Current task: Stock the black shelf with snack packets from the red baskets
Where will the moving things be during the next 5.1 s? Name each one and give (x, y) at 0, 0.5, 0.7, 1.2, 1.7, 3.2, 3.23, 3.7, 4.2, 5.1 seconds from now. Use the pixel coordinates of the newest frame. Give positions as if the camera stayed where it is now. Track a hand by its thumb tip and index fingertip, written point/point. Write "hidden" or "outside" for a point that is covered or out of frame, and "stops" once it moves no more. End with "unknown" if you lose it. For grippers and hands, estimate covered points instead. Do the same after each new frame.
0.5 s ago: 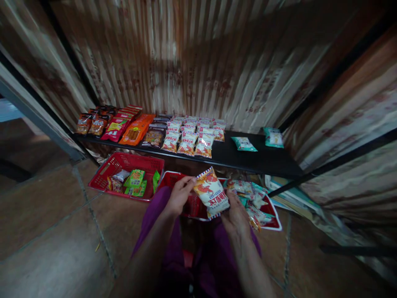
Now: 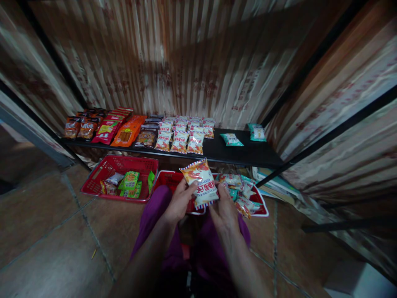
white and orange snack packet with striped edges: (200, 183) (195, 178) (202, 181) (202, 187) (205, 183) (195, 174) (195, 174) (198, 179) (197, 186) (202, 189)
left hand: (199, 181)/(197, 177) (189, 179)/(188, 175) (182, 179)/(182, 173) (187, 187)/(189, 178) (193, 193)/(198, 184) (189, 188)/(188, 179) (189, 188)/(188, 179) (189, 187)/(189, 179) (185, 169)/(184, 170) (189, 172)/(185, 171)
right hand: (218, 181)/(214, 182) (212, 183)/(215, 183) (221, 176)/(222, 175) (213, 166)/(212, 165) (205, 157)/(205, 161) (205, 191)/(207, 180) (205, 191)/(208, 180) (209, 192)/(211, 184) (212, 195)/(214, 188) (206, 206)/(207, 201)

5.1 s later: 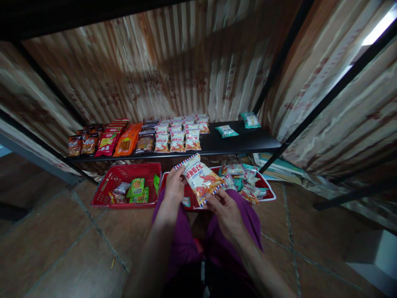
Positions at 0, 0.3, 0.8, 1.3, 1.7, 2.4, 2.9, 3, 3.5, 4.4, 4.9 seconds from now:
left hand: (187, 166)/(183, 167) (188, 165)/(184, 164) (185, 164)/(184, 164) (185, 168)/(181, 167) (188, 164)/(187, 156) (185, 161)/(184, 161) (183, 161)/(186, 165) (184, 161)/(186, 166) (184, 164)/(181, 164) (188, 162)/(186, 163) (193, 167)/(193, 168)
right hand: (206, 194)/(207, 191) (221, 188)/(221, 190) (222, 190)/(226, 192) (223, 191)/(228, 192) (224, 192)/(228, 192) (222, 194)/(223, 196) (220, 196)/(216, 198) (216, 199)/(211, 200) (215, 199)/(215, 196) (209, 199)/(212, 198) (210, 196)/(214, 196)

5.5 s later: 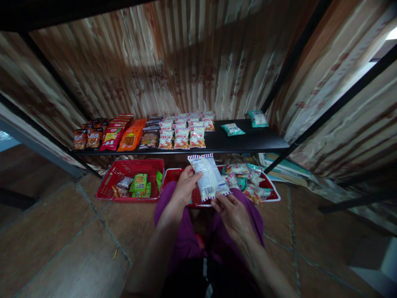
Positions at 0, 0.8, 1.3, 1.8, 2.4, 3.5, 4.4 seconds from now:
white and orange snack packet with striped edges: (208, 176) (208, 173) (206, 178) (209, 186) (200, 176) (216, 175) (229, 143)
left hand: (205, 173)/(201, 167) (210, 183)/(199, 167) (202, 189)/(198, 170) (201, 196)/(203, 177) (197, 188)/(195, 173) (208, 185)/(213, 180) (222, 156)/(219, 147)
right hand: (215, 193)/(218, 194) (214, 189)/(218, 189) (226, 180)/(225, 176) (221, 172)/(220, 174) (210, 185)/(211, 178) unknown

